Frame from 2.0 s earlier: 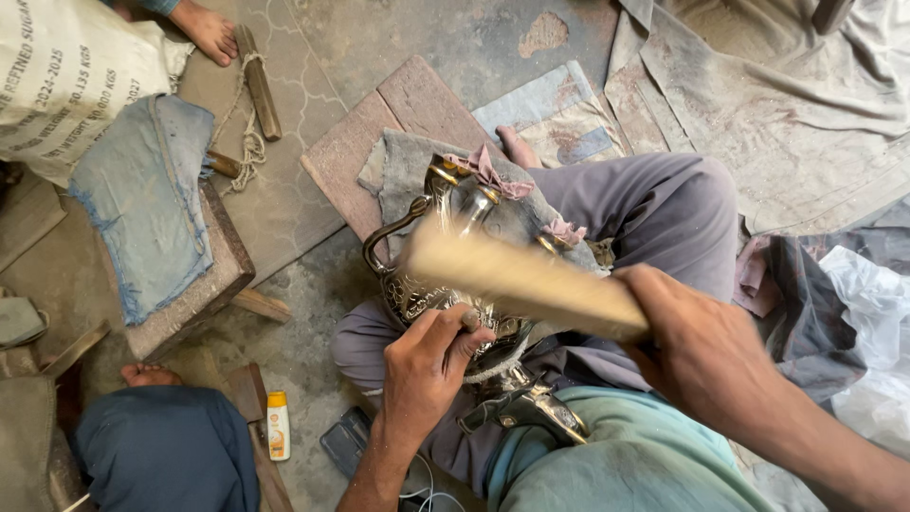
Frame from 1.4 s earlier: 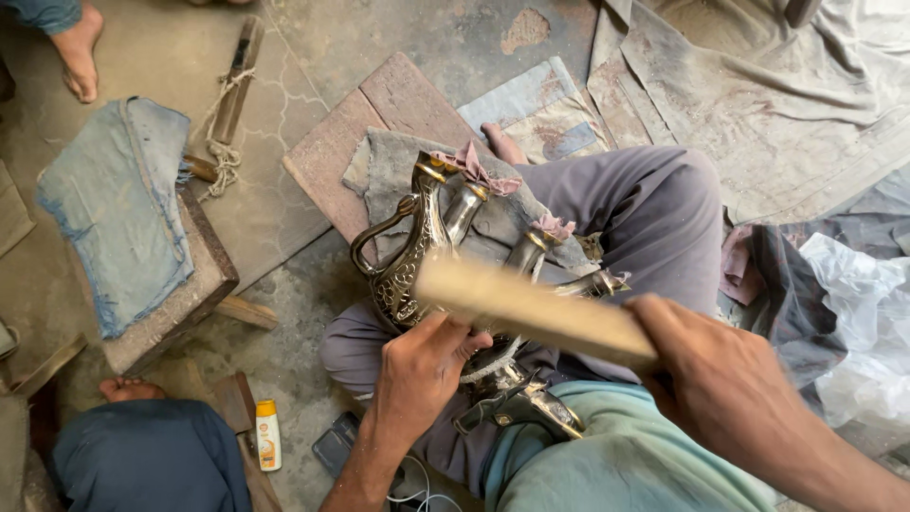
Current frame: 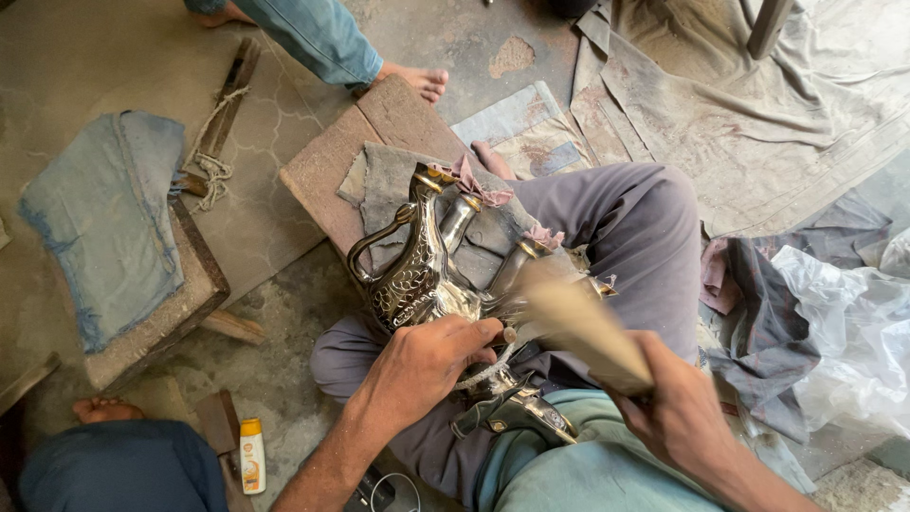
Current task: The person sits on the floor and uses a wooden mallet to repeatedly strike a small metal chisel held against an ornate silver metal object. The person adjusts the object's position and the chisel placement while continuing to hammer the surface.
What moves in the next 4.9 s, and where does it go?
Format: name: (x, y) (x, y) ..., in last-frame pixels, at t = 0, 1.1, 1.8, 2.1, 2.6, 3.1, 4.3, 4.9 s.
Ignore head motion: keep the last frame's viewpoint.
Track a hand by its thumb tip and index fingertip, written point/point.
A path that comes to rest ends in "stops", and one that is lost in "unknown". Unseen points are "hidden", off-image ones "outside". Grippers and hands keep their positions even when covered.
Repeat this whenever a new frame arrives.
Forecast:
wooden mallet stick: (586, 334) (610, 346) (563, 340) (544, 333) (542, 337) (590, 330) (619, 330) (617, 312)
small metal chisel: (506, 336) (510, 353) (457, 360) (465, 360) (478, 359) (491, 358) (499, 370) (496, 367)
left hand: (479, 350)/(495, 324) (481, 352)/(513, 340) (455, 364)/(455, 337) (462, 359)/(464, 345) (460, 362)/(471, 350) (466, 358)/(478, 341) (471, 362)/(486, 355) (466, 363)/(486, 354)
right hand: (612, 387)/(621, 340) (609, 361)/(626, 335) (616, 364)/(608, 320) (627, 353)/(608, 313) (626, 353)/(607, 318) (607, 358)/(611, 325) (631, 332)/(628, 307) (632, 328)/(631, 298)

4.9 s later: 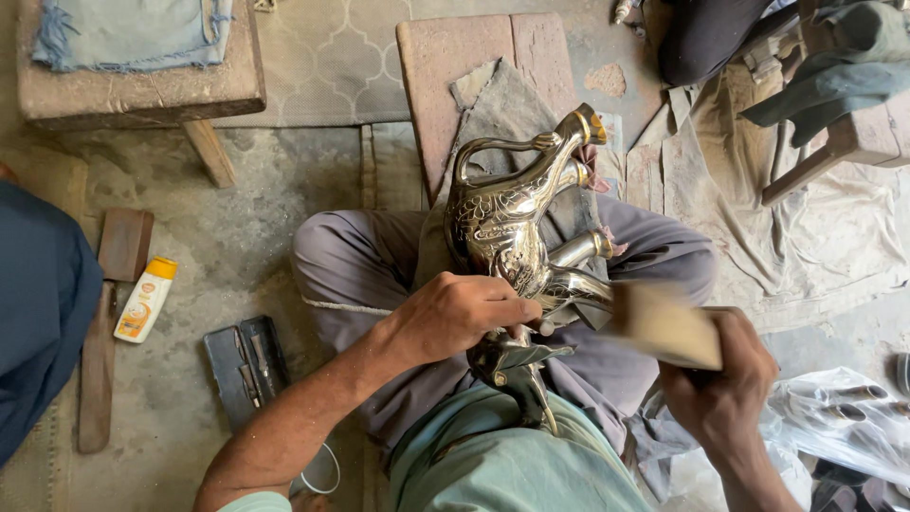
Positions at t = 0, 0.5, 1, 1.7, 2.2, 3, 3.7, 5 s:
wooden mallet stick: (665, 327) (679, 324) (681, 219) (460, 194) (469, 224) (548, 220) (663, 138) (700, 133)
small metal chisel: (540, 326) (541, 325) (416, 283) (444, 283) (443, 285) (445, 285) (486, 291) (437, 214)
ornate silver bull statue: (512, 253) (512, 253) (497, 251) (494, 250) (494, 250) (494, 250) (493, 240) (500, 239)
left hand: (502, 310)/(543, 308) (509, 306)/(532, 303) (437, 290)/(431, 279) (471, 293)/(453, 284) (469, 292)/(454, 290) (465, 292)/(449, 285) (497, 299)/(492, 274) (463, 223)/(446, 200)
right hand: (671, 345)/(688, 319) (667, 333)/(684, 312) (637, 311)/(662, 304) (579, 238)/(573, 173) (569, 203)/(540, 185) (600, 229)/(569, 197) (631, 268)/(661, 233) (662, 262)/(705, 188)

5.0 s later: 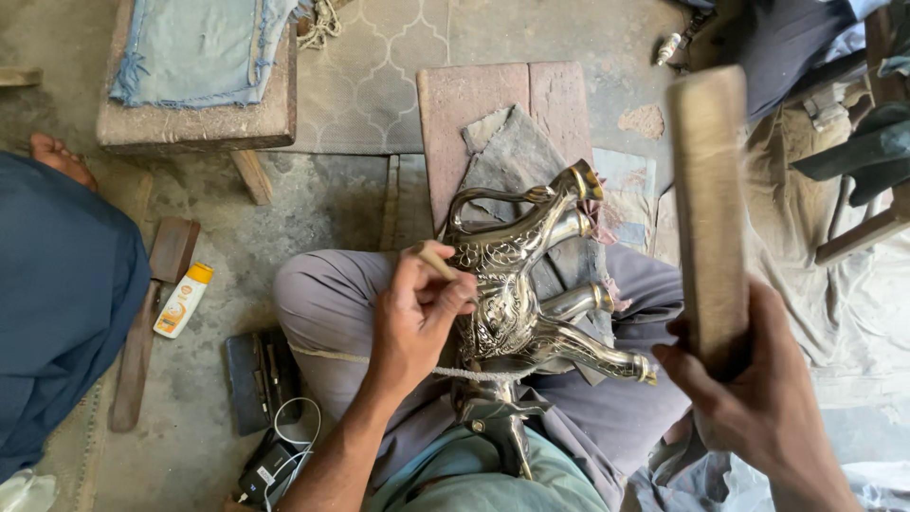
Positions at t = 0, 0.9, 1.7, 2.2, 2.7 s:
wooden mallet stick: (712, 225) (577, 196) (597, 236) (577, 223) (590, 248)
small metal chisel: (444, 269) (499, 254) (486, 266) (476, 266) (484, 283)
left hand: (467, 281)/(455, 255) (504, 280)/(494, 249) (498, 282)/(484, 255) (494, 281)/(483, 262) (500, 294)/(483, 279)
right hand: (661, 348)/(714, 278) (674, 262)/(661, 199) (694, 258)/(669, 215) (688, 271)/(681, 201) (701, 271)/(667, 213)

